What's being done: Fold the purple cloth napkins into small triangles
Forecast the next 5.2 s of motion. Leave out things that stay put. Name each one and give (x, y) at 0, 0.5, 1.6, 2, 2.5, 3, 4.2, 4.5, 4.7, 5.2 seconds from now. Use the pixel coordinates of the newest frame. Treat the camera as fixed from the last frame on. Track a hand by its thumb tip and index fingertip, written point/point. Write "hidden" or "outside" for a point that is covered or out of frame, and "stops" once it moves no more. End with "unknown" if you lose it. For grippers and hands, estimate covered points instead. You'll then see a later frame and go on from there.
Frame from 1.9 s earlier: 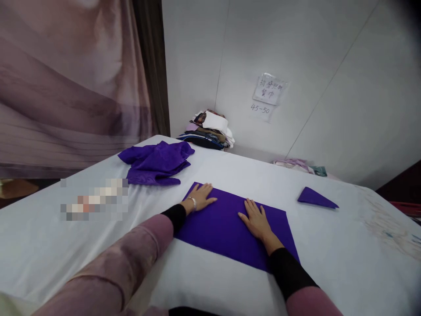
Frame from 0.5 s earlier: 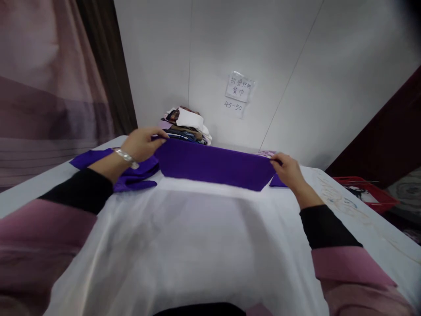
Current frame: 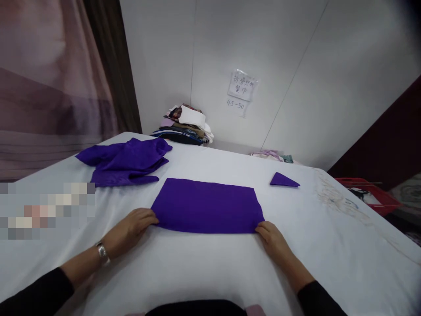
purple cloth napkin: (209, 206) (208, 207) (208, 207) (208, 207) (208, 207) (212, 207) (240, 206) stops
left hand: (148, 222)/(159, 223) (192, 210)/(192, 199) (189, 193)/(185, 182) (186, 188)/(181, 179) (155, 215)/(148, 207) (165, 204)/(157, 208) (229, 233)/(233, 219) unknown
right hand: (264, 230)/(254, 229) (209, 219)/(208, 205) (228, 194)/(233, 185) (224, 208)/(227, 194) unknown

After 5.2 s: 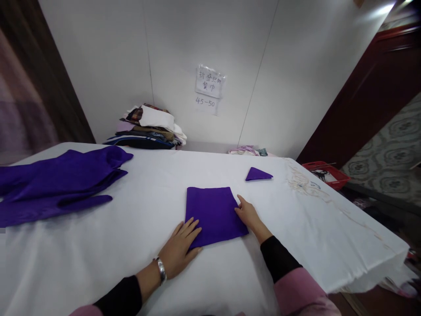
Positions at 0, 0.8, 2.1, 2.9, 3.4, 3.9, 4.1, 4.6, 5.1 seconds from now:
left hand: (199, 247)/(204, 229) (198, 208)/(196, 196) (192, 247)/(191, 257) (191, 252)/(191, 258) (179, 208)/(185, 203) (191, 205)/(192, 195) unknown
right hand: (237, 209)/(237, 195) (208, 235)/(208, 216) (170, 214)/(170, 199) (177, 180)/(182, 173) (182, 248)/(181, 226) (173, 286)/(173, 246) (175, 296)/(173, 254) (176, 296)/(175, 252) (208, 269)/(207, 239)

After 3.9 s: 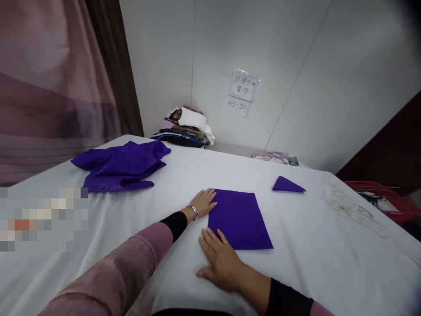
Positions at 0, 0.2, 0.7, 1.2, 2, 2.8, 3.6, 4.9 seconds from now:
right hand: (197, 277)/(199, 239) (198, 286)/(199, 246) (199, 287)/(201, 245) (230, 271)/(230, 241) (276, 239)/(269, 237) (272, 247)/(269, 251) (225, 246)/(221, 223) (211, 236)/(214, 211)

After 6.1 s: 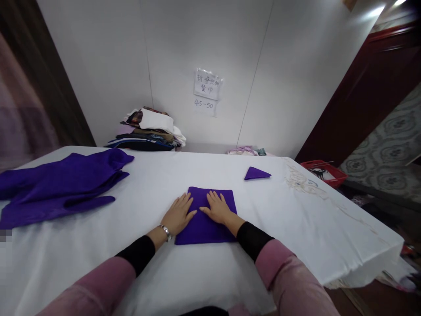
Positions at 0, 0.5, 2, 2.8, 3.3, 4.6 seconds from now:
left hand: (196, 212)/(194, 200) (197, 208)/(193, 195) (193, 271)/(197, 239) (192, 273)/(195, 240) (192, 280)/(194, 242) (187, 258)/(193, 243)
right hand: (200, 208)/(207, 195) (214, 206)/(222, 194) (191, 277)/(195, 240) (236, 265)/(230, 241) (228, 246)/(221, 225) (213, 194)/(211, 190)

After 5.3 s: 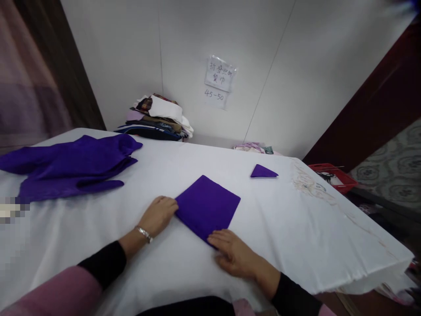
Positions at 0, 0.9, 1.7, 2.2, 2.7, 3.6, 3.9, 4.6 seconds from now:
purple cloth napkin: (207, 209) (197, 210) (185, 210) (183, 212) (184, 216) (182, 213) stops
left hand: (174, 209)/(179, 211) (178, 235)/(186, 237) (138, 228)/(157, 219) (184, 253)/(192, 232) (183, 235)/(179, 244) (144, 239)/(148, 222) (141, 243)/(146, 223) (135, 243)/(137, 245)
right hand: (218, 262)/(206, 242) (237, 213)/(224, 208) (220, 227)/(209, 223) (215, 228)/(207, 229) (203, 225)/(200, 210) (188, 196)/(187, 187) stops

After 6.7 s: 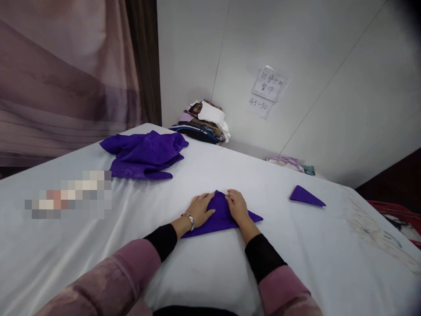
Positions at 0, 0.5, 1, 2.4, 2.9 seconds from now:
left hand: (213, 210)/(216, 194) (213, 210)/(216, 193) (215, 211)/(219, 197) (224, 221)/(223, 203) (224, 222)/(224, 204)
right hand: (228, 197)/(225, 198) (226, 196)/(223, 196) (226, 196)/(223, 193) (247, 232)/(249, 214) (229, 227)/(232, 205)

